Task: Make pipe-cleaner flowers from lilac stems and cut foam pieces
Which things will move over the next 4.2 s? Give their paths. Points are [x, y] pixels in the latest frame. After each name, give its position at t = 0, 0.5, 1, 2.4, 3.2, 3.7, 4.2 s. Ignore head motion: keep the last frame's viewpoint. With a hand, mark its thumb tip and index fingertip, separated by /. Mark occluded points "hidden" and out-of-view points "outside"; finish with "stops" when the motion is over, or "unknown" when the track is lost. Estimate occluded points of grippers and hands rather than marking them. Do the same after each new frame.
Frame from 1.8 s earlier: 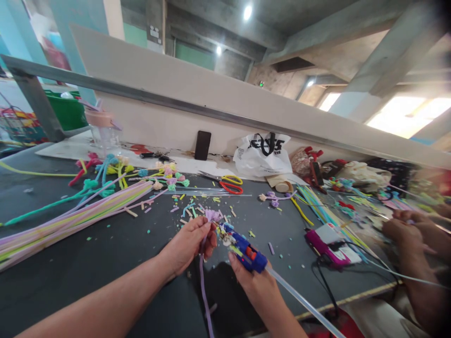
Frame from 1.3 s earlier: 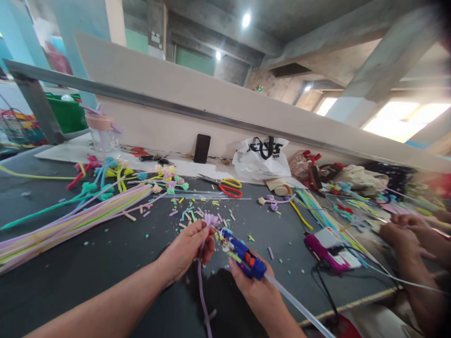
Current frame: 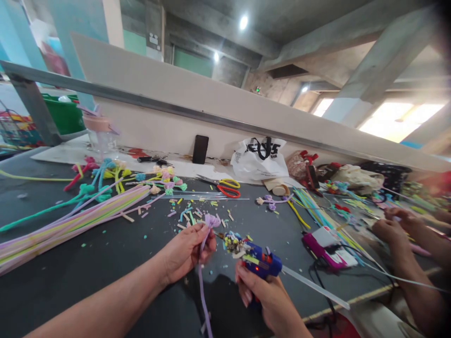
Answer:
lilac pipe-cleaner flower: [211, 222] [209, 219] [203, 218] [213, 223] [213, 223] [210, 223] [216, 228]
blue hot glue gun: [257, 258] [263, 265] [267, 268] [245, 259] [247, 260] [274, 229] [263, 226]
left hand: [209, 227]/[212, 236] [217, 236]/[212, 240] [213, 231]/[207, 238] [208, 234]/[211, 247] [208, 234]/[209, 246] [209, 232]/[212, 241] [216, 238]/[217, 246]
right hand: [239, 267]/[239, 278] [242, 272]/[242, 285] [248, 274]/[246, 283] [232, 264]/[229, 259] [235, 263]/[231, 261] [267, 240]/[270, 232] [275, 234]/[270, 226]

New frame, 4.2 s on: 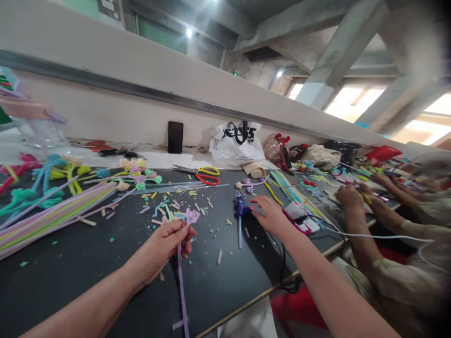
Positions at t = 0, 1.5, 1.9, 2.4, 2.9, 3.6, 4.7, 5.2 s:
lilac pipe-cleaner flower: [192, 217] [203, 234] [203, 234] [201, 234] [201, 234] [203, 237] [203, 238] [195, 212]
left hand: [191, 227]/[193, 235] [193, 242]/[197, 255] [193, 243]/[198, 253] [195, 243]/[194, 254] [194, 241]/[190, 253] [194, 245]/[190, 254] [195, 243]/[195, 253] [188, 222]/[191, 228]
right hand: [253, 214]/[248, 207] [215, 236]/[211, 242] [216, 238]/[210, 243] [212, 239]/[208, 243] [224, 232]/[223, 218] [207, 245]/[208, 227] [206, 244]/[205, 228] [192, 231]/[190, 218]

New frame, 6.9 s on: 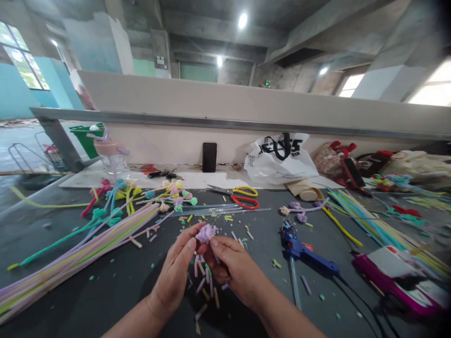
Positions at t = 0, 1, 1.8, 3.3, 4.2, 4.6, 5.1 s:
lilac pipe-cleaner flower: [206, 234] [206, 235] [206, 236] [208, 230] [193, 224] [205, 230] [209, 232]
left hand: [195, 238]/[201, 227] [192, 240]/[190, 225] [200, 246]/[202, 246] [206, 251]/[206, 242] [199, 233]/[199, 239] [206, 239]/[205, 248] [211, 243]/[208, 256]
right hand: [211, 237]/[204, 255] [209, 238]/[208, 252] [213, 243]/[208, 254] [219, 244]/[214, 248] [222, 229]/[220, 235] [217, 234]/[216, 242] [209, 241]/[203, 239]

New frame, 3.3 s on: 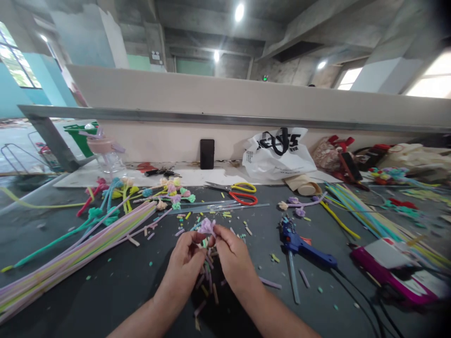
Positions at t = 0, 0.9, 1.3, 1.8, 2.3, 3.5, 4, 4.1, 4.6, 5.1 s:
lilac pipe-cleaner flower: [206, 227] [191, 221] [203, 227] [207, 229] [204, 230] [208, 234] stops
left hand: [205, 248]/[205, 239] [196, 230]/[197, 236] [204, 236]/[204, 245] [209, 240]/[207, 253] [207, 239]/[204, 250] [209, 241]/[206, 256] [206, 238]/[204, 251] [206, 237]/[203, 250] [206, 239]/[206, 249] [209, 242]/[207, 249]
right hand: [218, 240]/[212, 245] [220, 225]/[218, 232] [215, 230]/[214, 238] [207, 238]/[201, 237] [214, 243]/[208, 237] [217, 236]/[216, 239] [220, 231]/[228, 218] [215, 235]/[223, 222] [207, 241]/[208, 233] [207, 240]/[209, 232]

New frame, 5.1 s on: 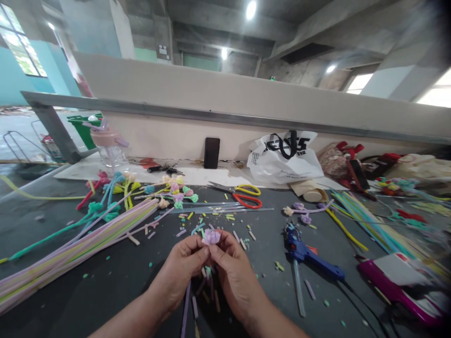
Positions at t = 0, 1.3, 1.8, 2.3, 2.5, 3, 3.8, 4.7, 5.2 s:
lilac pipe-cleaner flower: [211, 238] [212, 237] [210, 237] [212, 244] [214, 244] [213, 240] [210, 236] [210, 241] [208, 251]
left hand: [213, 248]/[210, 254] [209, 249]/[207, 245] [208, 241]/[204, 252] [210, 249]/[210, 254] [210, 249]/[208, 257] [212, 245]/[207, 255] [209, 246]/[208, 253] [207, 254]/[207, 263] [195, 267]/[205, 265]
right hand: [212, 246]/[214, 237] [218, 242]/[217, 256] [224, 237]/[223, 253] [220, 243]/[215, 233] [222, 241]/[217, 232] [225, 241]/[218, 230] [220, 247]/[216, 247] [219, 252]/[212, 248] [235, 232]/[232, 226]

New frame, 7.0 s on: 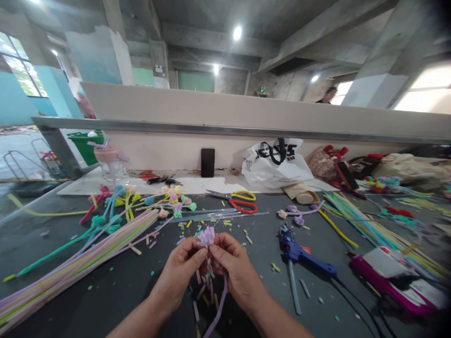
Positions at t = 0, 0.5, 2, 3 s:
lilac pipe-cleaner flower: [206, 237] [211, 238] [217, 237] [203, 239]
left hand: [207, 250]/[205, 255] [205, 248]/[201, 250] [197, 252]/[198, 240] [209, 252]/[209, 243]
right hand: [211, 246]/[216, 249] [215, 240]/[218, 255] [223, 237]/[225, 254] [206, 252]/[213, 251]

